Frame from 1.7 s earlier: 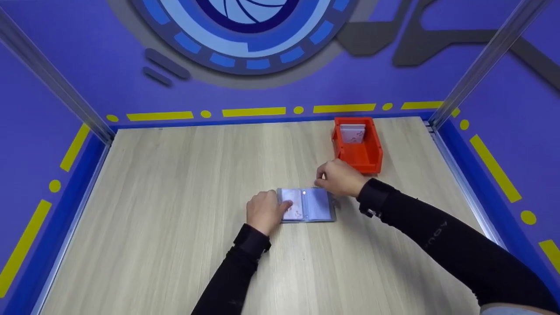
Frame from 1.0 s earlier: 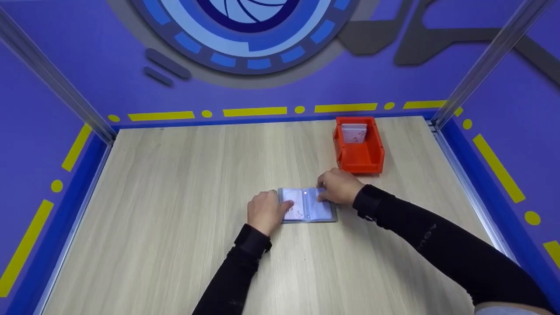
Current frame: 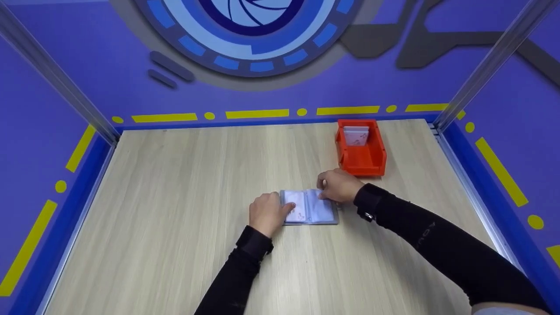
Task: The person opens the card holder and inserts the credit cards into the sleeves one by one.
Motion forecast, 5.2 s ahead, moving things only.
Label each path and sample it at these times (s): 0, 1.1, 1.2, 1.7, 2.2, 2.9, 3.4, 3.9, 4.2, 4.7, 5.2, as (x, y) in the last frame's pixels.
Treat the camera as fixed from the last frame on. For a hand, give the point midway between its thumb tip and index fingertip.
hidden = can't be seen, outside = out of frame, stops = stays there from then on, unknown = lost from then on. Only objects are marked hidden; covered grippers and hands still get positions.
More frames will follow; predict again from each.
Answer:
right hand: (322, 197) (315, 193) (314, 194) (308, 195) (301, 200) (296, 196) (296, 199) (308, 187) (319, 168) (336, 153) (350, 147)

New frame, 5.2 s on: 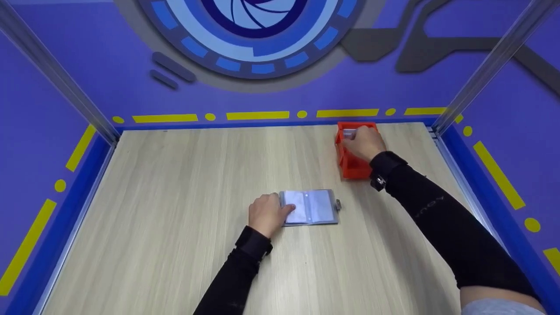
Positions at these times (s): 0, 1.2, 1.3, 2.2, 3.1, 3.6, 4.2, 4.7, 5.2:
pale pink patterned card: (349, 136) (349, 136) (349, 136) (348, 135) (349, 137) (349, 136) (351, 134) (352, 132) (353, 122)
right hand: (350, 149) (358, 135) (358, 135) (358, 134) (360, 140) (359, 139) (361, 135) (358, 138) (358, 129)

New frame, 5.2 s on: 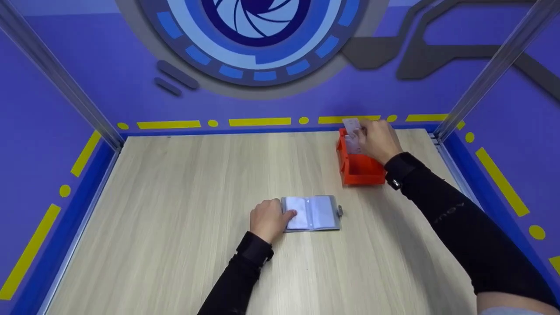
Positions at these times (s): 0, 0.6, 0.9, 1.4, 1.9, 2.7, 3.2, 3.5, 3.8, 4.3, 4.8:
pale pink patterned card: (353, 129) (333, 161) (323, 186) (318, 212) (313, 211) (307, 207) (304, 211) (302, 212) (298, 213) stops
right hand: (359, 135) (338, 164) (331, 189) (328, 212) (324, 211) (319, 209) (317, 214) (316, 213) (314, 216) (314, 218) (321, 203)

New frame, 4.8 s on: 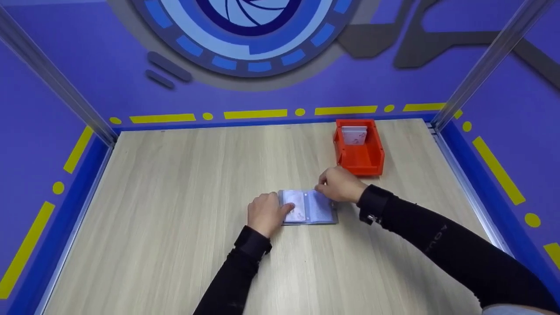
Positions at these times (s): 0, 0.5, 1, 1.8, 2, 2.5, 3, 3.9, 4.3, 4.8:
right hand: (319, 195) (324, 201) (321, 200) (322, 196) (318, 194) (307, 194) (300, 197) (298, 198) (305, 195) (342, 151)

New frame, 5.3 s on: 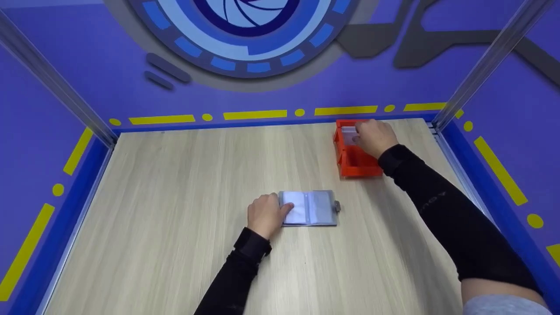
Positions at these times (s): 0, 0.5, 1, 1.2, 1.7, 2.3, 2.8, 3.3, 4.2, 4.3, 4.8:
pale pink patterned card: (350, 137) (348, 137) (346, 136) (347, 136) (348, 133) (350, 130) (350, 118) (321, 152) (315, 203) stops
right hand: (359, 141) (358, 137) (358, 134) (359, 132) (361, 135) (362, 132) (360, 129) (329, 159) (323, 203) stops

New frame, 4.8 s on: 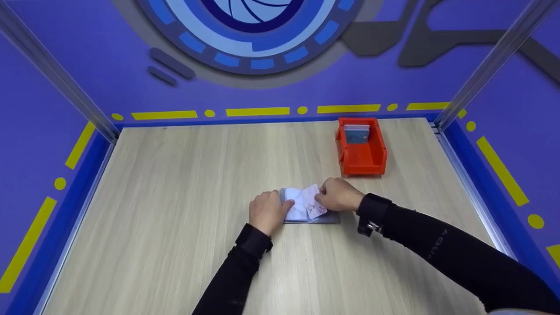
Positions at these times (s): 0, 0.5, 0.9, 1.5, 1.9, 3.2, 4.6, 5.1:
pale pink patterned card: (314, 201) (314, 200) (309, 204) (307, 202) (309, 201) (297, 204) stops
right hand: (324, 203) (321, 203) (319, 207) (319, 205) (322, 204) (310, 209) (334, 205) (332, 205)

